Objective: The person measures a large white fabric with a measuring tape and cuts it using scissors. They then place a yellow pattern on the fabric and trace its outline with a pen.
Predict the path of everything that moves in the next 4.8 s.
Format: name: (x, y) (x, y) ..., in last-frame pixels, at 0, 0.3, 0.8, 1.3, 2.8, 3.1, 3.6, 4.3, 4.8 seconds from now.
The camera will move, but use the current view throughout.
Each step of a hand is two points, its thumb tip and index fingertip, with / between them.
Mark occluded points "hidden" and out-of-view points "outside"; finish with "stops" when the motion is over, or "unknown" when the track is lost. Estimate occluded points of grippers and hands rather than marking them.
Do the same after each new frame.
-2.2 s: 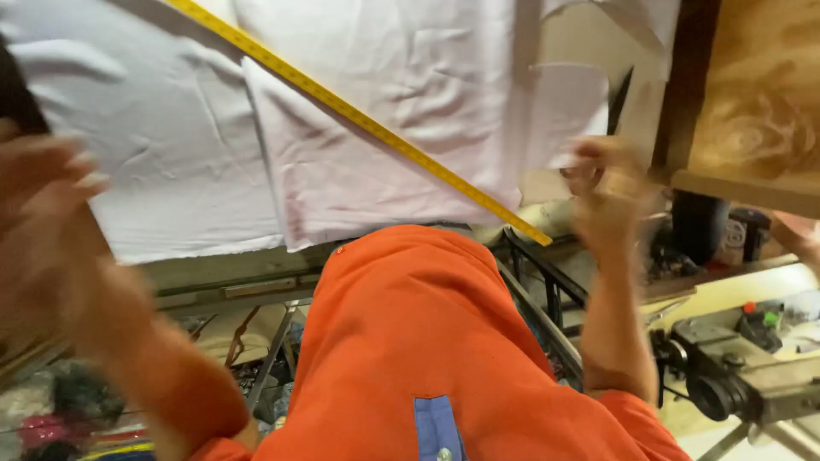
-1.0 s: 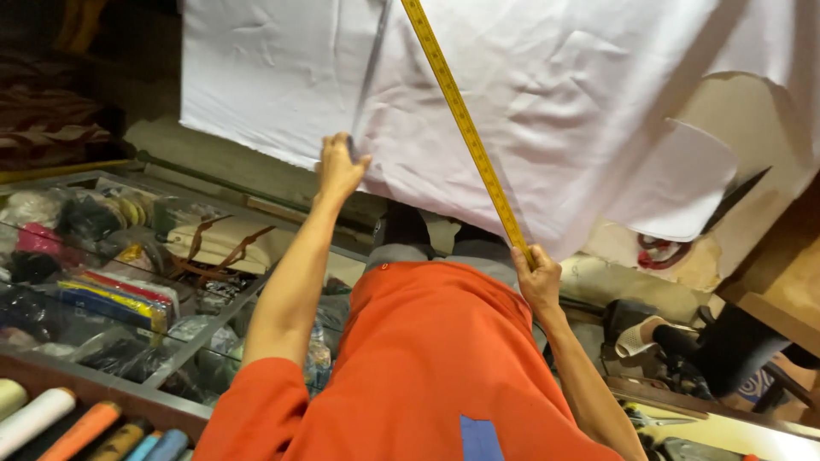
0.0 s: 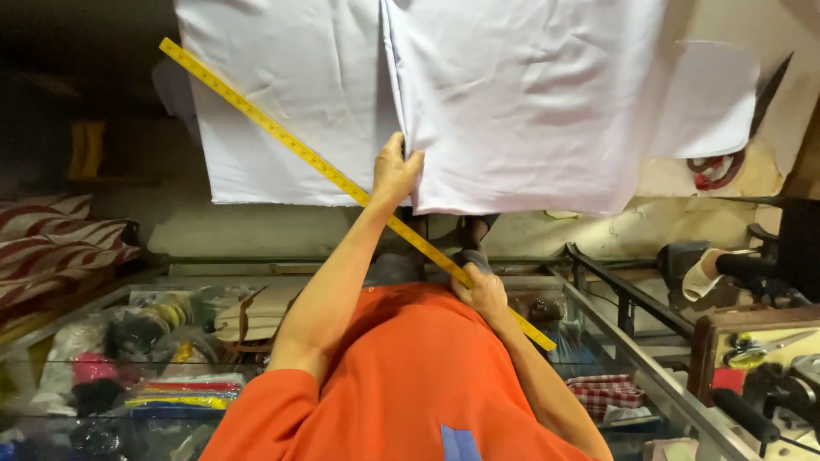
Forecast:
long yellow ruler: (348, 187) (384, 52) (588, 235) (597, 227) (627, 215) (613, 216) (541, 234) (381, 124) (380, 148)
large white fabric: (442, 83) (446, 68) (454, 47) (459, 35) (451, 40) (451, 64) (444, 70) (443, 68) (456, 63)
left hand: (423, 155)/(413, 146) (422, 139)/(413, 127) (391, 161)/(381, 159) (436, 150)/(426, 113) (447, 156)/(433, 115) (446, 156)/(434, 116) (428, 148)/(416, 111) (426, 159)/(408, 129) (470, 140)/(464, 115)
right hand: (447, 281)/(463, 273) (492, 265)/(506, 270) (567, 238)/(574, 252) (573, 233)/(575, 246) (609, 213)/(607, 222) (594, 221)/(596, 231) (528, 269)/(533, 284) (483, 276)/(492, 280) (473, 278)/(479, 288)

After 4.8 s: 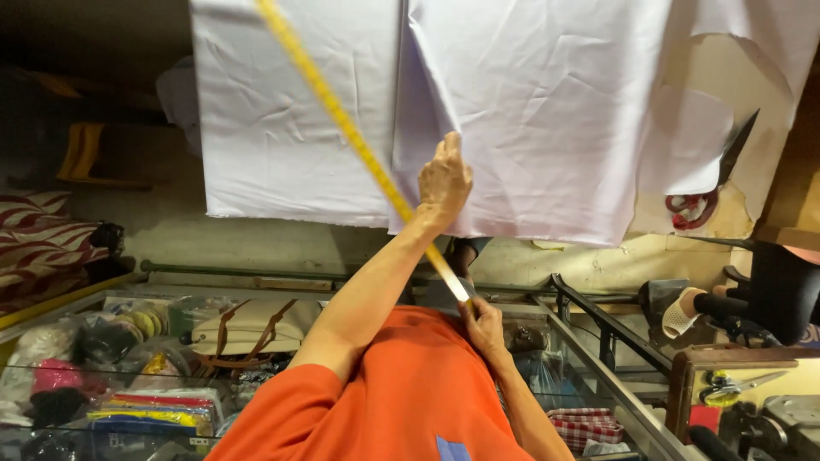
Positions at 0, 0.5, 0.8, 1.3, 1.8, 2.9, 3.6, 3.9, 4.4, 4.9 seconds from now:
long yellow ruler: (377, 169) (492, 257) (521, 257) (547, 253) (590, 253) (596, 254) stops
large white fabric: (455, 96) (458, 87) (443, 74) (454, 61) (453, 63) (436, 157) (436, 141) (441, 143) (440, 127) (446, 86)
left hand: (464, 168)/(459, 145) (441, 173)/(438, 137) (407, 182)/(389, 147) (436, 176)/(421, 135) (436, 176)/(420, 136) (340, 182)/(342, 175) (383, 201)/(380, 202) (378, 201)/(377, 204) (388, 210)/(377, 207) (388, 213)/(382, 211)
right hand: (460, 302)/(465, 312) (489, 282)/(499, 295) (508, 268)/(518, 278) (538, 266)/(539, 283) (579, 255)/(579, 275) (588, 249)/(594, 260) (589, 259)/(590, 275) (589, 261)/(593, 274) (578, 258)/(587, 268) (576, 266)/(590, 272)

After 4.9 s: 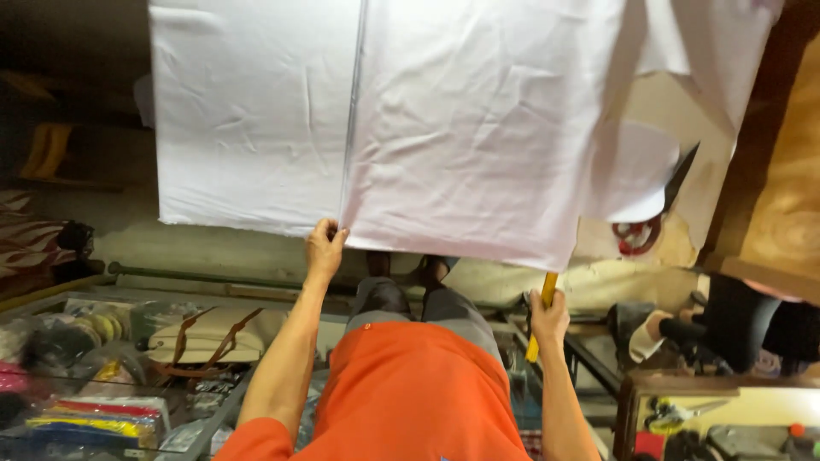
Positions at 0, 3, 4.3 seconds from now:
long yellow ruler: (550, 283) (539, 296) (539, 296)
large white fabric: (404, 109) (396, 15) (447, 5)
right hand: (530, 291)/(545, 297) (356, 131)/(370, 99) (560, 109)/(583, 99)

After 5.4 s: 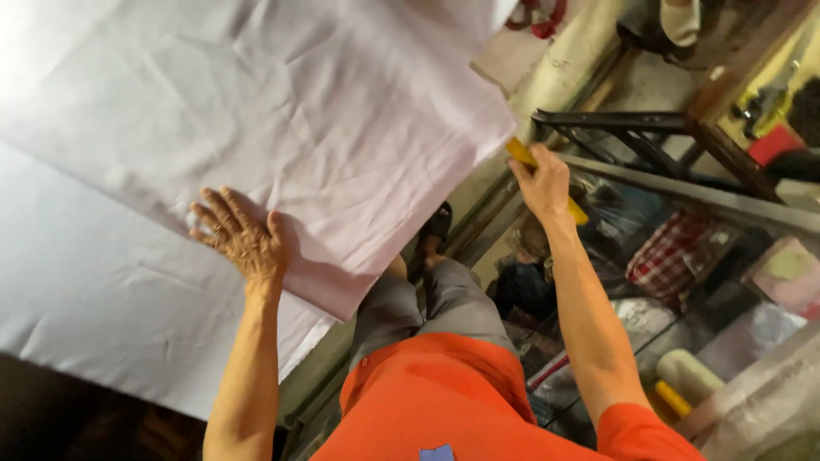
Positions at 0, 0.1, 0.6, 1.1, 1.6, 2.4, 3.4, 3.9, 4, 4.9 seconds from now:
long yellow ruler: (519, 151) (514, 163) (503, 179) (534, 120) (467, 211) (424, 278) (417, 289) (366, 316) (271, 304) (456, 93)
large white fabric: (218, 141) (196, 160) (189, 204) (220, 210) (210, 226) (195, 236) (204, 279) (242, 266) (235, 269) (193, 212)
left hand: (278, 212)/(223, 190) (276, 212)/(222, 190) (288, 270)/(256, 284) (280, 276)/(274, 283) (306, 281)/(302, 277) (314, 251)/(313, 245) (261, 309)/(259, 300) (254, 321)/(265, 311) (248, 323)/(267, 313) (266, 353)/(274, 346)
right hand: (509, 164)/(526, 156) (507, 179)/(525, 176) (508, 201)/(525, 202) (525, 133)/(545, 127) (469, 236)/(482, 231) (442, 315)/(459, 318) (432, 322)/(450, 327) (392, 341)/(407, 338) (386, 348)/(401, 343) (501, 226)/(514, 241)

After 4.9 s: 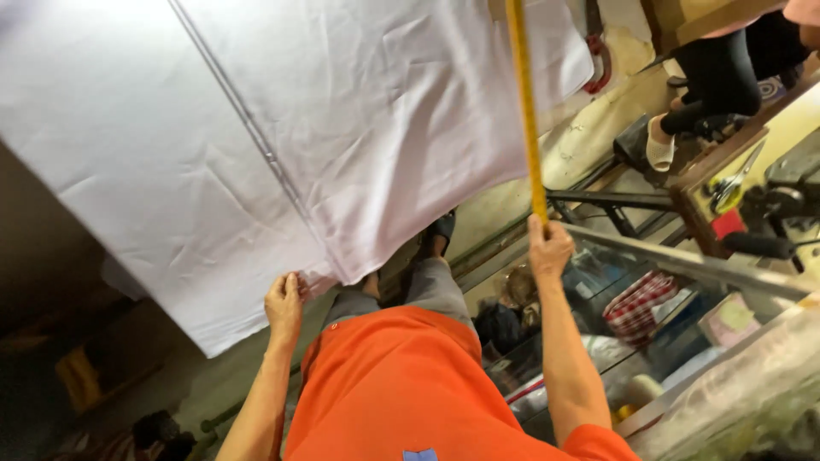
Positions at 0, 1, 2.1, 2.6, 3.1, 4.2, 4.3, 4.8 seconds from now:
long yellow ruler: (528, 109) outside stops
large white fabric: (295, 128) (316, 134) (280, 80) (275, 65) (280, 52) (319, 44) (319, 44) (313, 33)
left hand: (294, 276)/(300, 274) (319, 253)/(319, 256) unknown
right hand: (535, 216)/(540, 233) (429, 170)/(438, 141) (407, 62)/(426, 24) (407, 37)/outside outside outside outside outside

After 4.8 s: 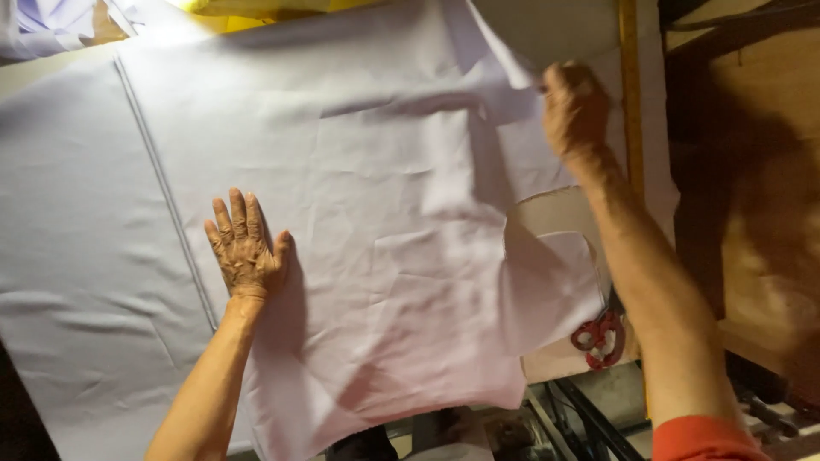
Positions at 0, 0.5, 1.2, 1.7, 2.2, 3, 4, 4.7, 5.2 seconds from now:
large white fabric: (320, 224) (338, 229) (365, 236) (357, 235) (347, 234) hidden (312, 238) (310, 235) (305, 235)
red-handled scissors: (606, 320) (606, 320) (606, 320) (632, 308) (637, 326) (537, 297) (511, 248) (502, 203) (494, 178)
left hand: (286, 235)/(249, 199) (292, 236)/(254, 200) (388, 168)/(375, 142) unknown

